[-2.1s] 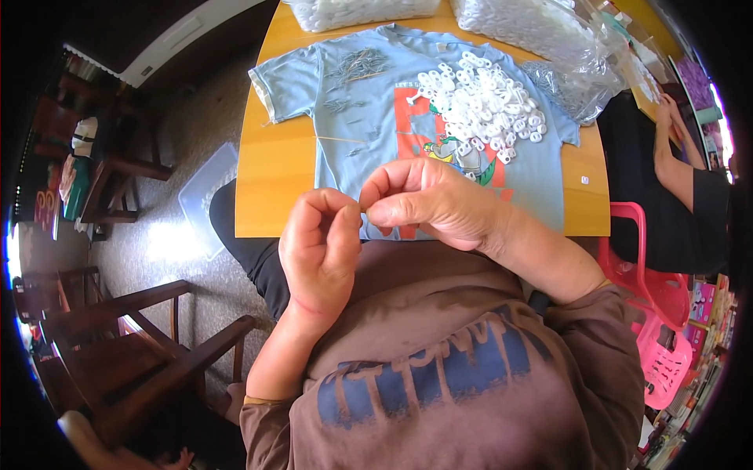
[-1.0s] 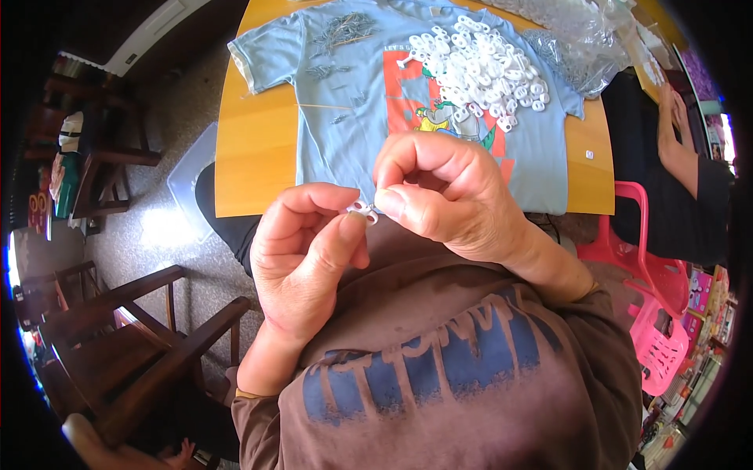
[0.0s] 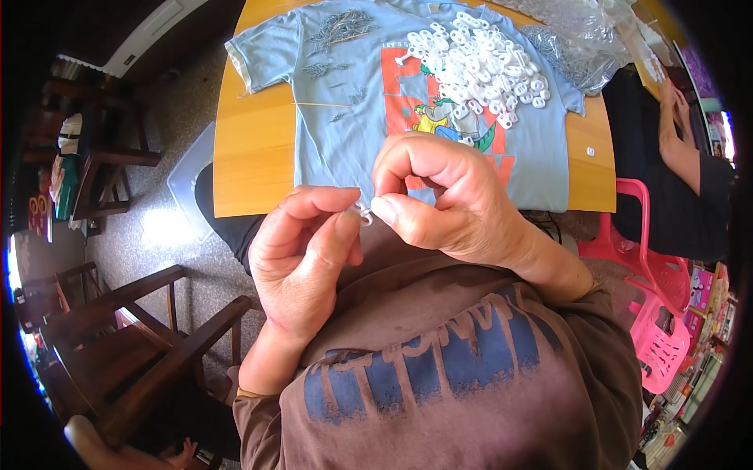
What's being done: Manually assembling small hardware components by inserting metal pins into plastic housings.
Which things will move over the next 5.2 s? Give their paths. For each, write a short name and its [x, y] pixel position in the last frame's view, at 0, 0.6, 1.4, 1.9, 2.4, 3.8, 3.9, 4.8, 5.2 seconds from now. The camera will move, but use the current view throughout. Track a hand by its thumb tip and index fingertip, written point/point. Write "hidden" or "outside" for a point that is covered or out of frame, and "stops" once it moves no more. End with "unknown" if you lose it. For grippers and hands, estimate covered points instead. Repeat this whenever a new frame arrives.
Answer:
white plastic two-hole insert: [360, 213] [362, 208] [360, 211] [360, 203] [358, 205] [349, 194] stops
left hand: [349, 223]/[347, 195] [350, 218]/[346, 197] [350, 225]/[342, 200] [351, 217]/[348, 199] [353, 219]/[344, 197] [337, 196]/[337, 181] stops
right hand: [386, 207]/[392, 203] [382, 200]/[387, 196] [384, 210]/[382, 208] [375, 203]/[382, 201] [379, 211]/[381, 203] [490, 130]/[486, 123] [497, 128]/[493, 121] [509, 97]/[500, 80] [502, 113]/[494, 101]

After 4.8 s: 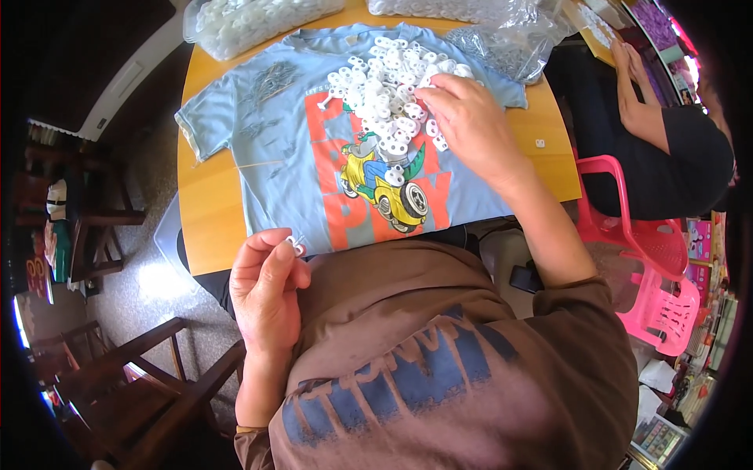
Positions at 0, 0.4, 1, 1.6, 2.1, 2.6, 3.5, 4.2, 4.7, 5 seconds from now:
small metal spring: hidden hidden hidden hidden hidden [309, 236] [311, 254] [314, 253] [302, 253] [304, 247]
white plastic two-hole insert: hidden hidden hidden hidden hidden [355, 176] [328, 242] [340, 191] [351, 151] [351, 151]
right hand: [435, 111]/[423, 97] [429, 130]/[419, 120] [412, 121]/[412, 113] [406, 117]/[409, 113] [405, 116]/[406, 108] [378, 171]/[356, 162] [344, 237]/[322, 229] [351, 188]/[345, 175] [412, 147]/[418, 148] [488, 151]/[492, 142]

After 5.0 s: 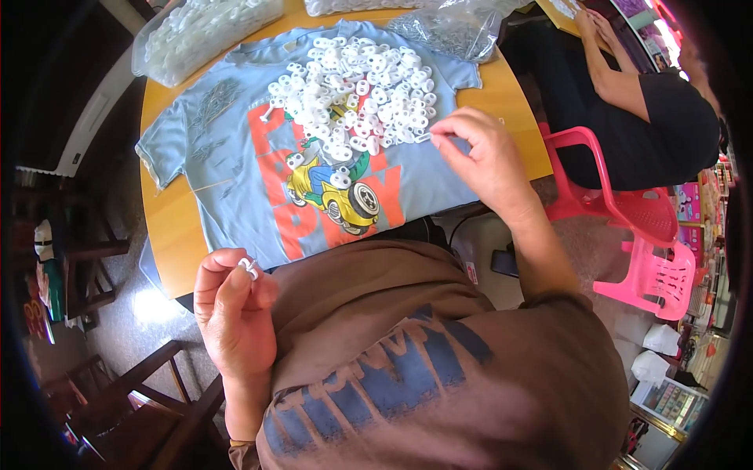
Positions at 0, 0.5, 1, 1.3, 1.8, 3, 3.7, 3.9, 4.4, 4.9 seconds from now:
white plastic two-hole insert: [247, 268] [245, 267] [253, 271] [257, 271] [253, 289] [244, 281] [247, 283] [249, 282] [253, 281] [239, 279]
small metal spring: [253, 263] [252, 263] [261, 265] [265, 266] [264, 286] [253, 276] [256, 277] [258, 278] [250, 273] [241, 268]
white oval plastic housing: [422, 137] [411, 140] [380, 232] [358, 298] [266, 268] [244, 265] [245, 277] [248, 279] [239, 285] [233, 275]
left hand: [235, 269]/[234, 255] [236, 267]/[235, 252] [242, 273]/[241, 256] [244, 272]/[244, 256] [241, 290]/[242, 271] [233, 285]/[234, 264] [235, 288]/[231, 266] [236, 288]/[232, 265] [248, 289]/[238, 269] [232, 289]/[231, 264]
right hand: [441, 139]/[443, 130] [421, 145]/[426, 137] [371, 310]/[358, 309] [372, 298]/[355, 289] [285, 277]/[274, 254] [262, 249]/[248, 235] [263, 265]/[255, 251] [263, 269]/[255, 254] [258, 274]/[252, 264] [257, 293]/[224, 253]

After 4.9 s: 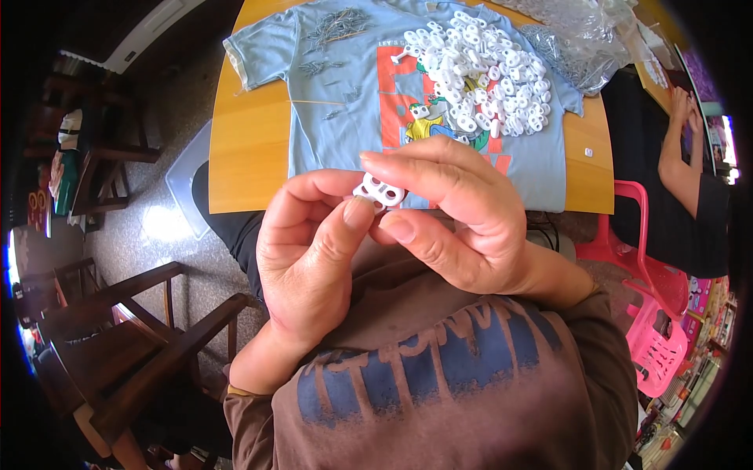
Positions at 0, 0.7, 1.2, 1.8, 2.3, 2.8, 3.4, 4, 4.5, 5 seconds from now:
white plastic two-hole insert: [371, 200] [384, 214] [381, 208] [381, 218] [385, 219] [397, 219] [402, 232] [402, 237] [385, 219] [370, 188]
small metal spring: [380, 188] [390, 194] [384, 188] [385, 205] [393, 205] [400, 204] [407, 219] hidden hidden hidden
white oval plastic housing: [382, 190] [390, 195] [385, 190] [386, 206] [387, 207] [401, 205] [407, 221] [406, 227] [388, 210] [371, 182]
left hand: [355, 210]/[354, 182] [363, 231]/[355, 168] [362, 232]/[343, 174] [366, 256]/[346, 198] [367, 248]/[342, 197] [385, 242]/[367, 180] [395, 258]/[383, 202] [394, 255]/[383, 213] [371, 235]/[368, 200] [354, 183]/[369, 174]
right hand: [391, 222]/[373, 163] [404, 240]/[373, 162] [396, 237]/[364, 157] [397, 245]/[360, 174] [401, 254]/[351, 163] [405, 245]/[389, 186] [403, 251]/[401, 199] [400, 245]/[399, 209] [392, 239]/[388, 195] [379, 198]/[372, 177]

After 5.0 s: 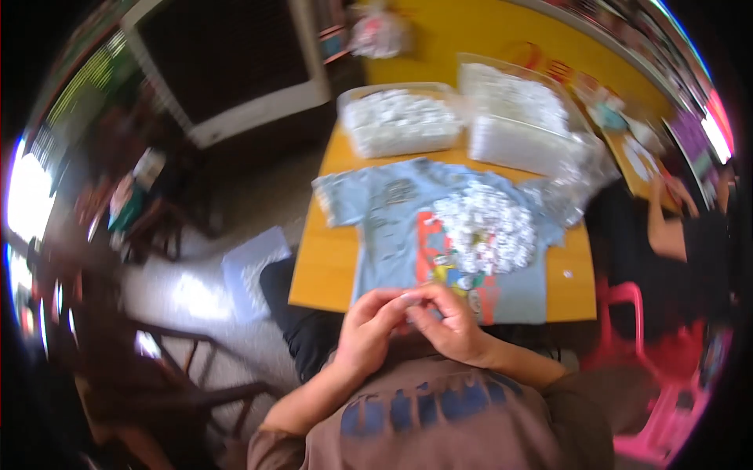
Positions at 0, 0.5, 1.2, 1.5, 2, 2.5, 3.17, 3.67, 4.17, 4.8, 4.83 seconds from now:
white plastic two-hole insert: [409, 303] [248, 258] hidden hidden hidden hidden hidden hidden hidden hidden hidden
white plastic two-hole insert: [444, 258] [444, 258] [444, 258] [444, 258] [421, 290] [394, 323] [386, 317] [393, 314] [389, 312] [381, 308] [383, 308]
white oval plastic housing: [411, 300] [249, 256] hidden hidden hidden hidden hidden hidden hidden hidden hidden
left hand: [401, 299]/[410, 295] [249, 267]/[251, 262] [245, 270]/[242, 263] [405, 270]/[409, 261] [438, 263]/[438, 258] [388, 323]/[388, 320] [377, 316]/[378, 310] [390, 318]/[387, 311] unknown
right hand: [414, 309]/[412, 297] [407, 319]/[403, 309] [394, 332]/[388, 324] [440, 335]/[437, 329] [484, 302]/[480, 295] [493, 278]/[488, 274] [410, 222]/[404, 215] [401, 234]/[399, 229] [396, 231]/[399, 231] [407, 291]/[409, 281] [409, 298]/[410, 286]

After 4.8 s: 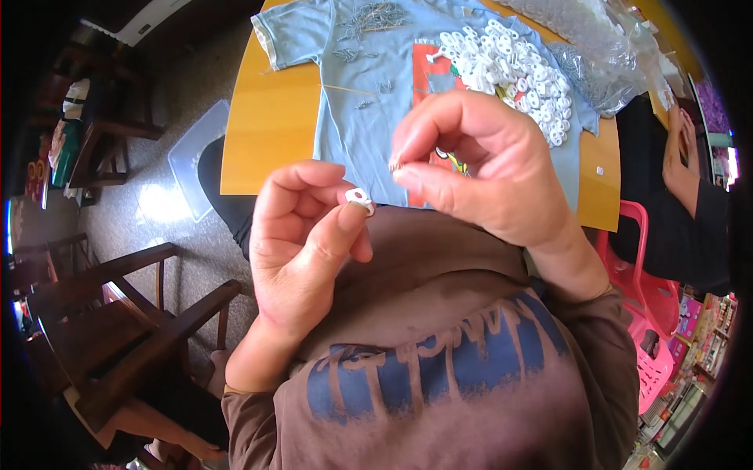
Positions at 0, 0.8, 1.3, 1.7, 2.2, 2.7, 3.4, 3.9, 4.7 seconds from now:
white plastic two-hole insert: [359, 200] [374, 221] [378, 226] [384, 232] [389, 243] [393, 247] [398, 245] [402, 254] [410, 250]
small metal spring: [394, 166] [393, 221] [398, 231] [402, 238] [407, 247] [404, 247] [409, 246] [417, 253] [419, 251]
left hand: [354, 211]/[338, 177] [368, 235]/[360, 203] [370, 240]/[362, 219] [373, 247]/[368, 225] [379, 254]/[379, 230] [378, 256]/[382, 238] [382, 255]/[383, 232] [379, 262]/[385, 246] [386, 260]/[395, 240]
right hand: [409, 181]/[412, 157] [409, 215]/[414, 202] [419, 223]/[410, 226] [427, 232]/[413, 232] [426, 241]/[432, 240] [421, 244]/[425, 242] [429, 246]/[433, 249] [431, 256]/[436, 247] [430, 256]/[434, 256]

